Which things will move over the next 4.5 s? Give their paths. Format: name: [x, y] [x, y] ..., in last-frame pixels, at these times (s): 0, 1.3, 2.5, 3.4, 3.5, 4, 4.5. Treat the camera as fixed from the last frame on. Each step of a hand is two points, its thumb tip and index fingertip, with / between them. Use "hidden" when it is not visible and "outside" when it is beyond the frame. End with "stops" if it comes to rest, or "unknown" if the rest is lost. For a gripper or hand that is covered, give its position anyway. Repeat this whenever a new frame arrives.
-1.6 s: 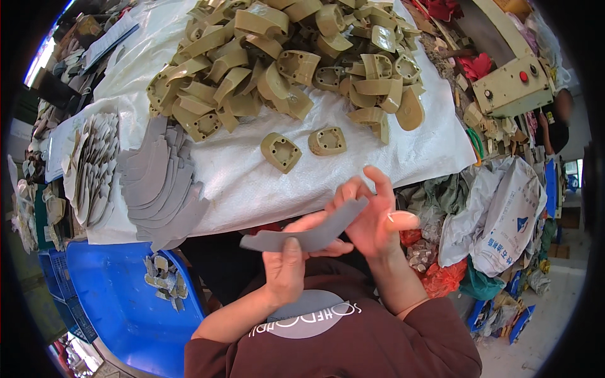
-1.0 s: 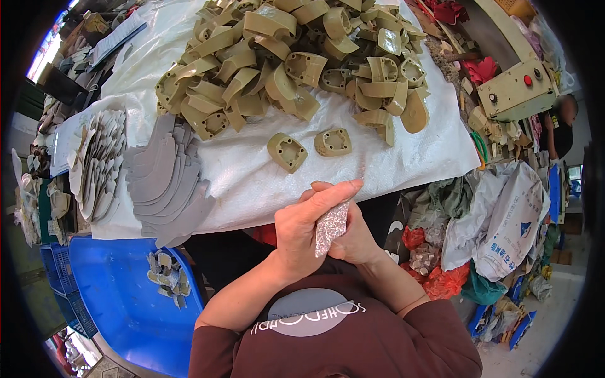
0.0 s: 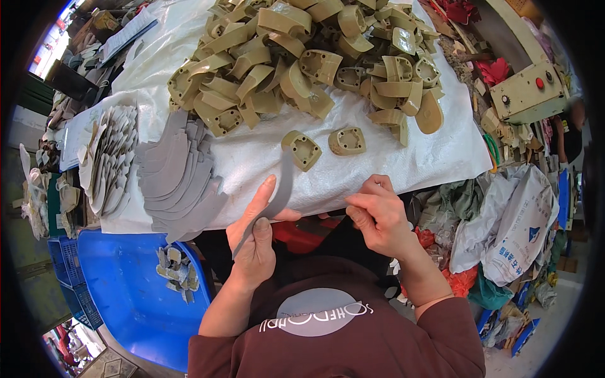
gray curved strip with glitter face: [277, 201] [260, 197] [269, 202] [296, 212] [296, 214] [282, 177] [317, 202]
tan plastic shoe heel: [347, 142] [359, 172] [294, 206] [309, 206] [309, 212] [271, 200] [298, 229]
left hand: [262, 219]/[269, 178] [244, 195]/[270, 176] [269, 212]/[277, 176] [295, 212]/[291, 200] [302, 216]/[292, 212] [278, 217]/[270, 216] [300, 243]/[293, 244]
right hand: [345, 214]/[346, 203] [361, 178]/[358, 159] [305, 205]/[307, 202] [310, 221]/[305, 204] [308, 230]/[301, 212] [303, 240]/[301, 210] [343, 189]/[321, 192]

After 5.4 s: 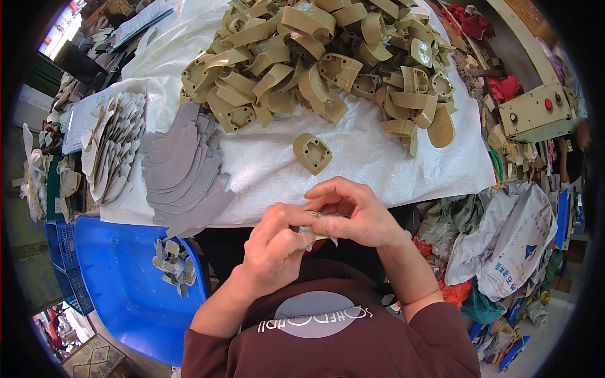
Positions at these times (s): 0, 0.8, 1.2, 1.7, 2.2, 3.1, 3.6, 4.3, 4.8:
gray curved strip with glitter face: [320, 232] [327, 219] [307, 213] [297, 222] [285, 206] [298, 199] [310, 199] [161, 247] hidden
tan plastic shoe heel: [313, 225] [316, 217] [322, 211] [308, 237] [292, 226] [303, 217] [301, 220] [161, 259] hidden
left hand: [311, 232]/[307, 237] [313, 227]/[306, 220] [297, 257]/[304, 212] [285, 227]/[292, 177] [275, 219]/[255, 170] [310, 235]/[293, 197] [305, 229]/[286, 206] [175, 256]/[148, 254] [193, 212]/[189, 199]
right hand: [317, 221]/[306, 194] [333, 238]/[319, 205] [320, 237]/[322, 181] [306, 230]/[297, 214] [309, 229]/[284, 202] [327, 206]/[308, 189] [321, 194]/[302, 193] [250, 210]/[237, 199] [196, 175]/[191, 170]

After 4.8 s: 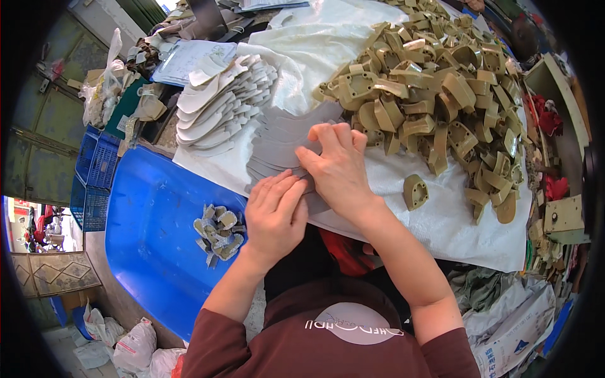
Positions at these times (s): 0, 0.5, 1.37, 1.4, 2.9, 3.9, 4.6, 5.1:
tan plastic shoe heel: [415, 192] [415, 192] [415, 192] [415, 192] [425, 241] [401, 222] [407, 236] [401, 243]
gray curved strip with glitter face: [296, 129] [300, 141] [397, 189] [398, 189] [384, 212] [396, 213] [400, 233] [420, 221]
left hand: [292, 199]/[299, 185] [296, 200]/[300, 182] [298, 199]/[298, 157] [298, 197]/[297, 156] [368, 212]/[389, 200] [371, 217]/[380, 208] [391, 237]/[395, 227] [396, 249]/[394, 246]
right hand: [310, 167]/[307, 160] [318, 162]/[322, 160] [414, 213]/[425, 206] [414, 213]/[424, 206] [422, 238]/[447, 229] [404, 237]/[412, 225] [397, 245]/[410, 231] [391, 254]/[406, 238]

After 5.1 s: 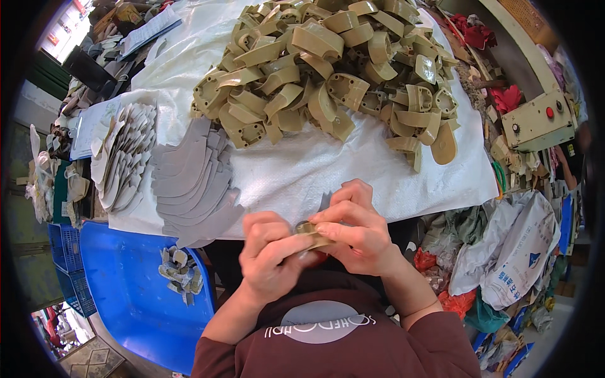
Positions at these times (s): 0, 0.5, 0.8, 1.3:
gray curved strip with glitter face: [321, 206] [327, 213] [327, 221] [328, 236]
left hand: [314, 241]/[305, 240] [307, 253]/[295, 257] [309, 249]/[312, 246] [311, 242]/[305, 243]
right hand: [311, 248]/[313, 230] [339, 219]/[320, 216] [351, 222]/[329, 220] [329, 235]/[316, 214]

